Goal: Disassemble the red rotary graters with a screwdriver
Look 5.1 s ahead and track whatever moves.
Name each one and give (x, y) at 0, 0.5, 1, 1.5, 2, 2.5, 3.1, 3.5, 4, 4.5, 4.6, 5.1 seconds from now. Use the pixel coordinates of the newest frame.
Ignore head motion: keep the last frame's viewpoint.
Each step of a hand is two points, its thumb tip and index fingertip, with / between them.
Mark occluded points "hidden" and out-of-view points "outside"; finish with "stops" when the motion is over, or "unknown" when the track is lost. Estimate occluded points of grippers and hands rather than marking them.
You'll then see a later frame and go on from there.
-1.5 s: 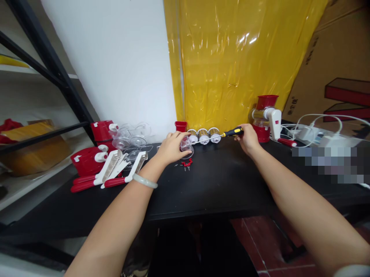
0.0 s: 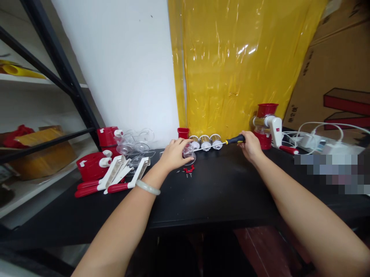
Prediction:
right hand: (241, 130)/(243, 135) (250, 127)/(241, 134) (250, 129)/(244, 133) (242, 135)/(243, 133) (239, 130)/(241, 135) stops

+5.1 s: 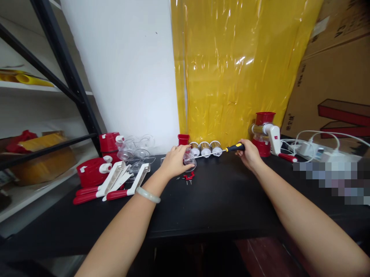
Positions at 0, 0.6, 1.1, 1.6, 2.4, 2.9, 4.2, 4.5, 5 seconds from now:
right hand: (239, 139)/(240, 143) (240, 138)/(242, 144) (241, 137)/(241, 143) (241, 137)/(242, 145) (240, 140)/(242, 143) (239, 137)/(241, 142) (248, 135)/(240, 142) (243, 139)/(242, 141) (241, 138)/(242, 142)

